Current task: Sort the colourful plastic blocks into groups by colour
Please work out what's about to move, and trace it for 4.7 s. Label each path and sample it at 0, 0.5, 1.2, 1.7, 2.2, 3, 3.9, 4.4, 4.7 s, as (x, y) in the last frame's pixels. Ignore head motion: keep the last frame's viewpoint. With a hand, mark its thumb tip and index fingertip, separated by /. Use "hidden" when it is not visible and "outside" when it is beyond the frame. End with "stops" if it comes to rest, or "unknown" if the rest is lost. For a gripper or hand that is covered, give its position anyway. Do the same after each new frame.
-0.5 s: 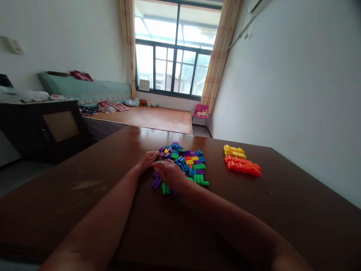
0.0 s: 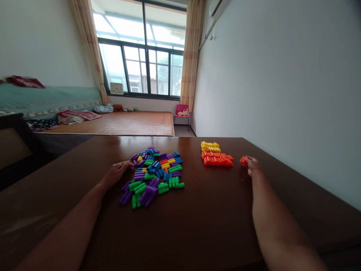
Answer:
orange plastic block: (244, 160) (239, 160) (232, 160) stops
purple plastic block: (150, 193) (150, 193) (150, 193) (150, 193) (150, 193) (150, 193) (211, 171) (211, 172) (211, 175)
left hand: (132, 162)/(135, 167) (132, 163)/(134, 167) (132, 163)/(136, 168) (135, 165)/(138, 170) (140, 177)/(146, 169) (142, 169)/(146, 161) (135, 166)/(137, 166) stops

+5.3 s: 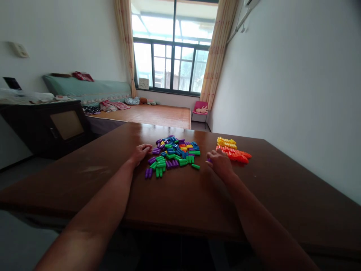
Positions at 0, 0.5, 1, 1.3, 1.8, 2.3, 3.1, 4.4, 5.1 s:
purple plastic block: (210, 160) (215, 166) (224, 157) (222, 160) stops
purple plastic block: (175, 163) (175, 163) (175, 163) (175, 163) (175, 163) (176, 164) (177, 167) (230, 164) (230, 166)
left hand: (152, 147)/(152, 148) (154, 149)/(154, 149) (155, 150)/(155, 150) (155, 150)/(155, 150) (153, 151)/(155, 152) (154, 151)/(156, 151) (161, 157)/(160, 154) (158, 148)/(157, 150) (158, 150)/(159, 154)
right hand: (206, 162)/(206, 160) (219, 171)/(212, 163) (228, 160)/(224, 155) (225, 164)/(221, 155) (183, 172)/(178, 168) (174, 173)/(168, 167) (178, 163)/(175, 163) (233, 164)/(233, 160) (178, 147)/(177, 146)

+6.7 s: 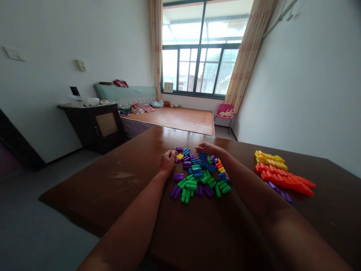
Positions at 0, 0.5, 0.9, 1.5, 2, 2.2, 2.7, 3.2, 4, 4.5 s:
purple plastic block: (287, 197) (287, 197) (287, 197) (287, 197) (285, 194) (285, 193) (283, 190) (285, 191) (286, 192) (288, 193)
purple plastic block: (187, 165) (186, 164) (224, 155) (285, 188) (282, 188) (278, 187) (277, 188) (278, 188) (280, 189) (281, 190)
left hand: (176, 151)/(178, 153) (178, 152)/(180, 154) (181, 153)/(181, 155) (183, 154)/(182, 155) (184, 155)/(182, 156) (184, 155)/(183, 156) (184, 155)/(182, 156) (184, 155)/(183, 157) (184, 156)/(184, 160) (181, 154)/(183, 159)
right hand: (195, 150)/(197, 154) (189, 167)/(187, 163) (218, 160)/(218, 151) (288, 186)/(294, 192) (282, 186)/(280, 176) (272, 191)/(267, 178) (274, 194)/(270, 178) (280, 195)/(275, 179) (263, 185)/(259, 180) (190, 187)/(184, 180)

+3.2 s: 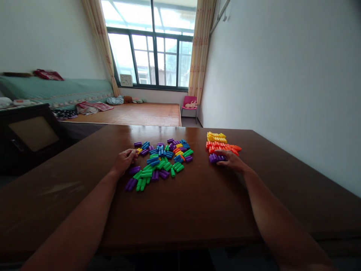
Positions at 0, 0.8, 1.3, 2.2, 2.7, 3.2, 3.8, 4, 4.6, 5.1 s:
purple plastic block: (134, 170) (134, 170) (134, 170) (233, 153) (230, 162) stops
purple plastic block: hidden hidden hidden hidden hidden hidden hidden (176, 147) (243, 160) (237, 164)
left hand: (138, 150)/(139, 153) (138, 151)/(140, 155) (135, 150)/(139, 154) (136, 150)/(139, 152) (139, 152)/(140, 155) (143, 143)/(143, 141) (146, 145)/(144, 153) (146, 145)/(145, 152) (147, 145)/(150, 147) (145, 146)/(147, 148)
right hand: (219, 163)/(216, 152) (204, 159)/(202, 156) (144, 178)/(138, 173) (230, 156)/(230, 151) (233, 161)/(232, 159) (238, 154)/(235, 151) (178, 147)/(173, 144) (175, 149)/(170, 145) (242, 162)/(240, 157) (239, 167)/(237, 161)

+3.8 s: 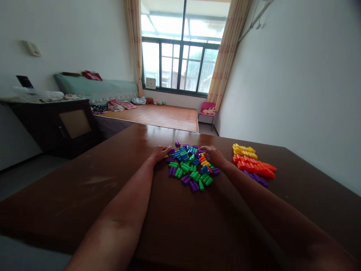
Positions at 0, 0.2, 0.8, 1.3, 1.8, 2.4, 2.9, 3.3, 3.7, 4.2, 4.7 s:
purple plastic block: hidden (200, 155) (282, 183) (274, 187) (250, 186) stops
purple plastic block: (194, 186) (194, 186) (194, 186) (194, 186) (194, 186) (194, 186) (195, 198) (269, 169) (263, 177) stops
left hand: (173, 149)/(169, 156) (172, 148)/(169, 155) (175, 149)/(175, 151) (173, 150)/(172, 152) stops
right hand: (204, 155)/(199, 151) (200, 156)/(195, 152) (280, 185)/(277, 179) (279, 192)/(274, 183) (255, 195)/(254, 185) (209, 184)/(205, 179) (197, 209)/(192, 198) (263, 173)/(263, 169) (266, 183)/(262, 175) (247, 167)/(243, 165) (225, 178)/(221, 171)

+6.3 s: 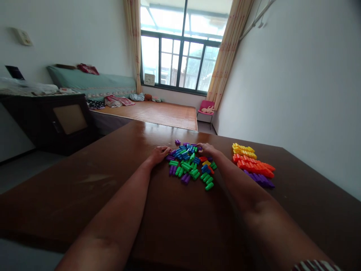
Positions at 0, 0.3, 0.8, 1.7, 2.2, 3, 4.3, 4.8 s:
purple plastic block: (200, 148) (211, 145) (283, 182) (279, 187) stops
purple plastic block: (178, 142) (178, 142) (178, 142) (178, 142) (178, 142) (227, 145) (284, 186) (284, 186)
left hand: (171, 150)/(172, 153) (172, 149)/(172, 152) (173, 150)/(172, 151) (171, 150)/(172, 153) (170, 149)/(172, 153) (174, 152)/(174, 151) (187, 155)/(186, 155) (171, 149)/(170, 152)
right hand: (199, 153)/(197, 147) (208, 148)/(208, 142) (277, 188)/(276, 180) (241, 172)/(235, 165) (187, 141)/(185, 137) (224, 150)/(223, 140) (267, 169)/(263, 166) (206, 175)/(202, 172)

